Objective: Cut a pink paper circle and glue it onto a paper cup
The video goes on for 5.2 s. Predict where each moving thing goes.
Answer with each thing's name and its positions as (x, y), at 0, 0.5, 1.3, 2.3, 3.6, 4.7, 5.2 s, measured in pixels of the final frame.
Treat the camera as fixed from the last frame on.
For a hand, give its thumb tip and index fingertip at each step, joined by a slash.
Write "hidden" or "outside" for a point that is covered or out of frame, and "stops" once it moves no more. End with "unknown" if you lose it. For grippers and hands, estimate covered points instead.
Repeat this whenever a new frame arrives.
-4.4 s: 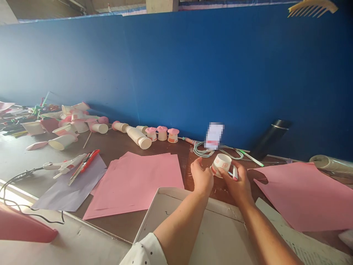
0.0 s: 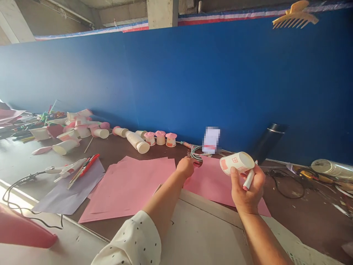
white paper cup with red drawings: (237, 163) (230, 164) (222, 160) (206, 168) (211, 167) (198, 173) (198, 173)
white marker with pink end: (249, 180) (242, 178) (235, 171) (219, 176) (222, 176) (208, 178) (208, 178)
left hand: (194, 166)/(198, 163) (197, 183)/(197, 181) (195, 185)/(199, 184) (181, 180)/(185, 180) (186, 183)/(190, 184) (190, 182)/(188, 183) (190, 183)/(188, 184)
right hand: (231, 168)/(250, 161) (225, 169)/(241, 161) (219, 165)/(232, 156) (206, 172)/(215, 163) (209, 170)/(219, 164) (196, 177)/(203, 167) (196, 178)/(203, 167)

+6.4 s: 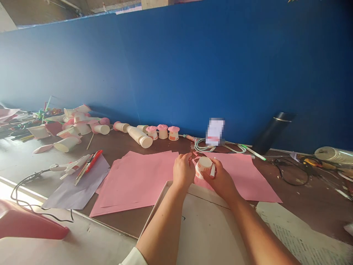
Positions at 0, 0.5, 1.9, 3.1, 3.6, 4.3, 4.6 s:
white marker with pink end: (213, 170) (213, 170) (211, 169) (211, 169) (233, 161) (215, 175) (211, 177)
left hand: (189, 160)/(192, 154) (190, 163)/(193, 155) (191, 169)/(196, 157) (206, 165)/(208, 156) (207, 164)/(207, 155) stops
right hand: (204, 170)/(208, 160) (203, 170)/(208, 161) (202, 169)/(208, 159) (204, 170)/(208, 159) (226, 159)/(228, 151) (207, 175)/(204, 175) (205, 177)/(201, 174)

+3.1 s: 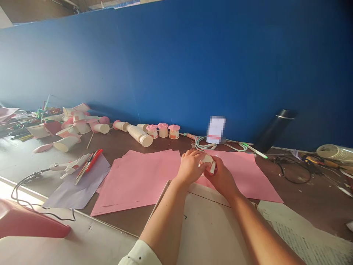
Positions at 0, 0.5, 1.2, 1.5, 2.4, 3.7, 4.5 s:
white marker with pink end: (212, 168) (235, 159) (217, 173) (212, 176) (209, 176) (214, 175) (218, 175)
right hand: (205, 169)/(209, 157) (228, 157)/(229, 149) (209, 174)/(206, 174) (207, 176)/(202, 173) (206, 176)/(201, 174) (209, 176)/(206, 175) (212, 176)/(210, 174)

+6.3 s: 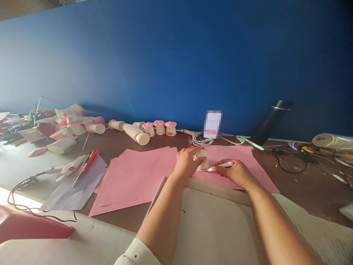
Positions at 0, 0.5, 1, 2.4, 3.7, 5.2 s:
white marker with pink end: (222, 166) (223, 165) (224, 164) (225, 160) (224, 158) (221, 155)
right hand: (216, 167)/(214, 168) (219, 167)/(216, 166) (219, 166)/(216, 165) (218, 162)/(221, 171) (217, 160)/(221, 170) (215, 156)/(216, 166)

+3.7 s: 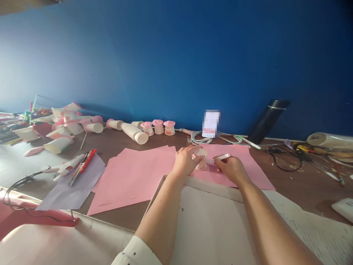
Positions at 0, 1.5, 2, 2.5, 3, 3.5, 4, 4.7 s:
white marker with pink end: (222, 157) (219, 154) (219, 153) (219, 153) (219, 153) (220, 153) (220, 153) (218, 150)
right hand: (215, 158)/(219, 169) (213, 155)/(214, 164) (212, 154)/(213, 162) (210, 153)/(211, 157) (212, 154)/(213, 156) (212, 154)/(214, 154) (212, 153)/(213, 154) (209, 152)/(210, 153)

